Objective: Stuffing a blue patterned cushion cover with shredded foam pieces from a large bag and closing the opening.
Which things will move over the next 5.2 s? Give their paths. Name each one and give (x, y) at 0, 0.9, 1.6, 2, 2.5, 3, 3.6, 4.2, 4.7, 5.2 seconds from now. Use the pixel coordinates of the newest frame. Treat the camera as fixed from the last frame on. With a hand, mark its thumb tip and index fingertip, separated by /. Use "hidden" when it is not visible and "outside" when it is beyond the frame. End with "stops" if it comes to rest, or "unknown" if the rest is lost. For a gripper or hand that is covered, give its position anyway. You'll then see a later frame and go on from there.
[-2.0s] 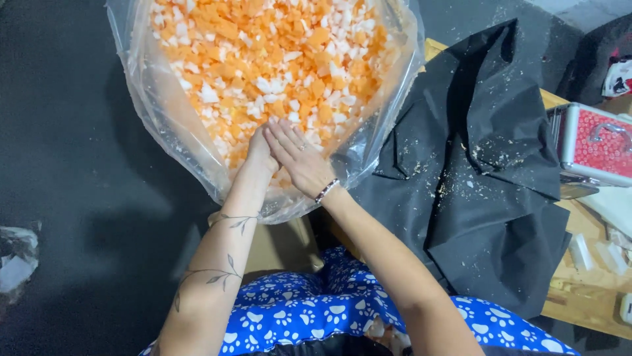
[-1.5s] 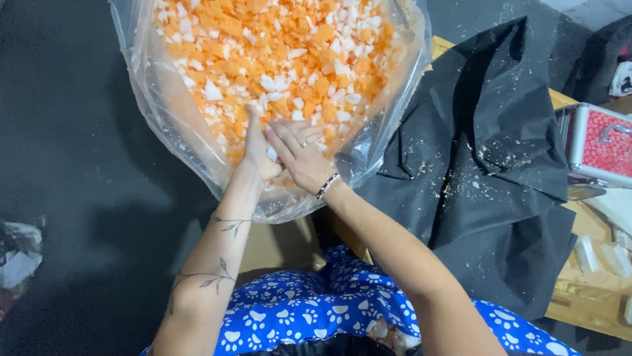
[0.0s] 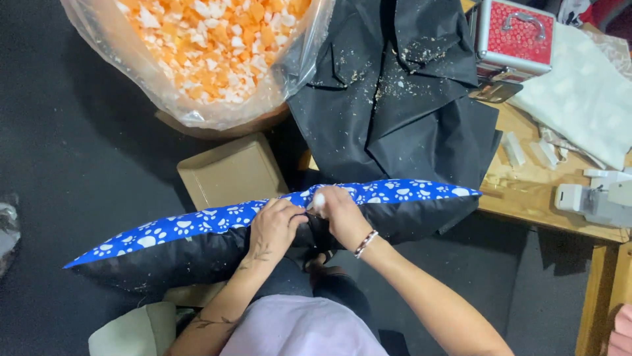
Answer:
blue paw-print cushion with black underside: (276, 225) (296, 241) (354, 271) (368, 272) (358, 263) (327, 246) (321, 247) (324, 243) (336, 250) (328, 248)
left hand: (307, 220)/(303, 215) (334, 239)/(325, 241) (406, 249)/(379, 242) (407, 279)/(402, 233) (399, 264)/(392, 218) (385, 230)/(387, 199) (373, 215)/(380, 208) (366, 210)/(374, 200) (378, 230)/(379, 221) (384, 245)/(381, 223)
right hand: (320, 204)/(315, 195) (345, 230)/(345, 234) (387, 280)/(385, 282) (382, 267)/(379, 259) (395, 264)/(394, 262) (387, 239)/(383, 223) (389, 224)/(380, 224) (398, 226)/(385, 222) (411, 224)/(406, 225) (465, 237)/(463, 248)

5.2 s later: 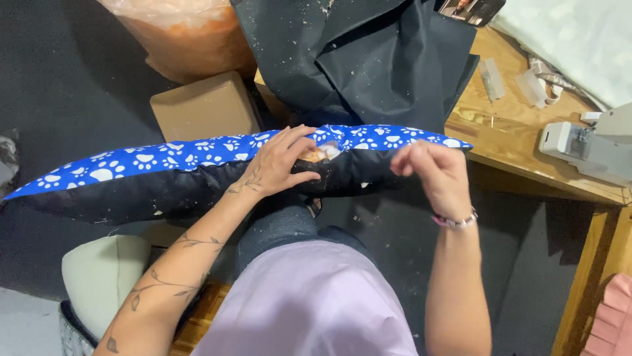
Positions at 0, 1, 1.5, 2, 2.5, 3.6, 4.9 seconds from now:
blue paw-print cushion with black underside: (242, 166) (240, 163) (245, 166) (253, 160) (256, 157) (259, 159) (246, 165)
left hand: (318, 176)/(315, 149) (315, 169)/(315, 149) (314, 170)/(313, 138) (314, 171)/(310, 156) (319, 168)/(312, 158) (323, 156)/(319, 157) (299, 162)/(296, 161)
right hand: (398, 156)/(396, 170) (345, 149)/(334, 130) (341, 154)/(344, 147) (362, 155)/(364, 154) (364, 152)/(366, 153) (364, 157)/(366, 157) (329, 158)/(330, 156)

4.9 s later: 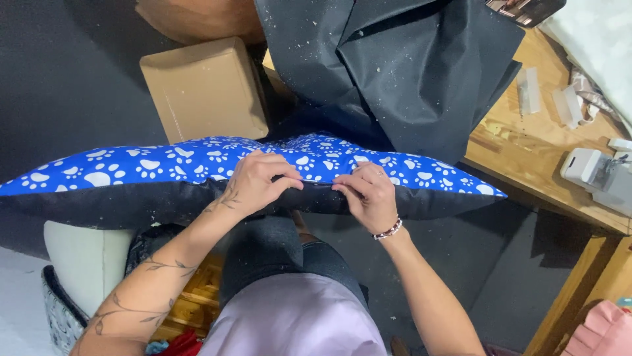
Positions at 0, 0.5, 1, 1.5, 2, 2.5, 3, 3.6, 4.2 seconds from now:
blue paw-print cushion with black underside: (242, 180) (250, 175) (251, 178) (273, 173) (265, 158) (247, 150) (244, 145) (246, 146) (248, 149)
left hand: (302, 181)/(298, 181) (327, 179)/(325, 172) (325, 174)/(325, 176) (323, 167)/(325, 168) (320, 154)/(323, 153) (318, 153)/(317, 155) stops
right hand: (335, 181)/(337, 180) (332, 176)/(335, 175) (328, 185)/(341, 161) (483, 147)/(490, 149) (531, 148)/(544, 139) (329, 165)/(329, 169) (320, 159)/(323, 165) (319, 159)/(323, 161) (327, 158)/(330, 159)

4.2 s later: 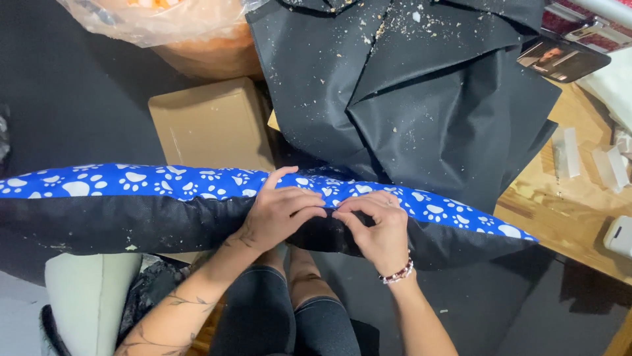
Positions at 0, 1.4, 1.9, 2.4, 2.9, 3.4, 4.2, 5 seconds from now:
blue paw-print cushion with black underside: (252, 204) (269, 221) (261, 232) (244, 220) (243, 225) (234, 218) (228, 219) (224, 211)
left hand: (324, 207)/(324, 204) (339, 217)/(344, 224) (322, 222)/(327, 226) (327, 226)/(328, 210) (330, 219)/(334, 215) (321, 212)/(325, 206) (342, 218)/(340, 215) (322, 209)/(320, 207)
right hand: (336, 210)/(339, 212) (341, 234)/(353, 219) (367, 247)/(370, 215) (363, 224)/(368, 212) (374, 213)/(375, 214) (366, 212)/(372, 212) (360, 224)/(366, 208) (369, 214)/(384, 214)

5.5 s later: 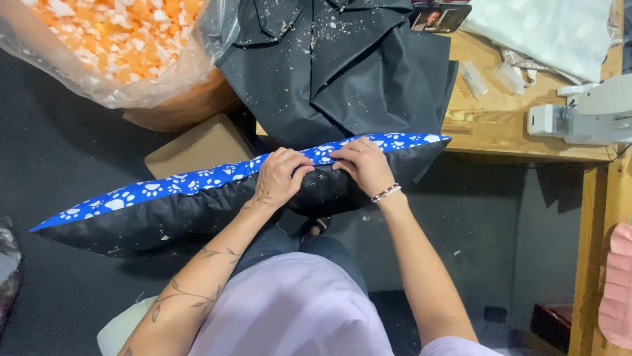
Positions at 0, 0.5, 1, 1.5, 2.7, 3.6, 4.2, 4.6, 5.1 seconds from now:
blue paw-print cushion with black underside: (247, 188) (249, 187) (256, 189) (259, 193) (264, 192) (259, 195) (263, 192) stops
left hand: (311, 167)/(310, 166) (319, 163)/(317, 161) (337, 157)/(333, 155) (334, 155)/(332, 155) (335, 156)/(333, 158) (334, 157)/(331, 160) (329, 155)/(327, 156) (326, 159)/(326, 156) (323, 157)/(324, 160)
right hand: (331, 166)/(331, 156) (341, 157)/(341, 156) (350, 152)/(350, 151) (346, 153)/(346, 151) (419, 103)/(417, 101) (343, 163)/(343, 161) (335, 163)/(341, 158) (333, 159)/(339, 156) (334, 158)/(340, 157)

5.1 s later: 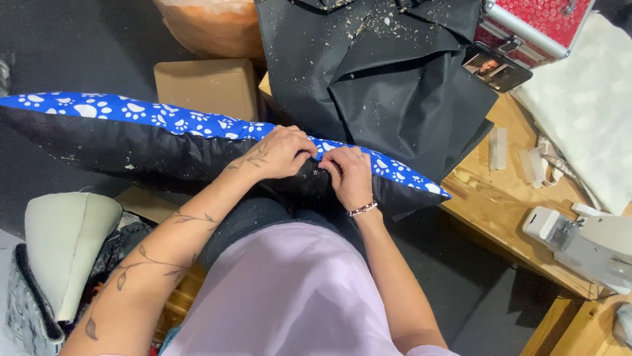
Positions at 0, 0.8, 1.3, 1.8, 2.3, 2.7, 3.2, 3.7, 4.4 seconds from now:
blue paw-print cushion with black underside: (232, 148) (231, 152) (234, 152) (233, 152) (233, 150) (227, 147) (221, 150) (212, 145) (212, 144)
left hand: (308, 156)/(308, 159) (303, 162)/(312, 164) (303, 166)/(312, 167) (303, 167)/(311, 168) (304, 166)/(313, 164) (296, 162)/(298, 153) (292, 160)/(293, 157) (267, 160)/(269, 139) (258, 151)/(260, 139)
right hand: (318, 163)/(323, 165) (312, 169)/(321, 168) (313, 175)/(317, 172) (321, 177)/(316, 175) (317, 173)/(318, 161) (318, 165)/(321, 164) (299, 162)/(306, 163) (317, 159)/(322, 162) (363, 111)/(365, 108)

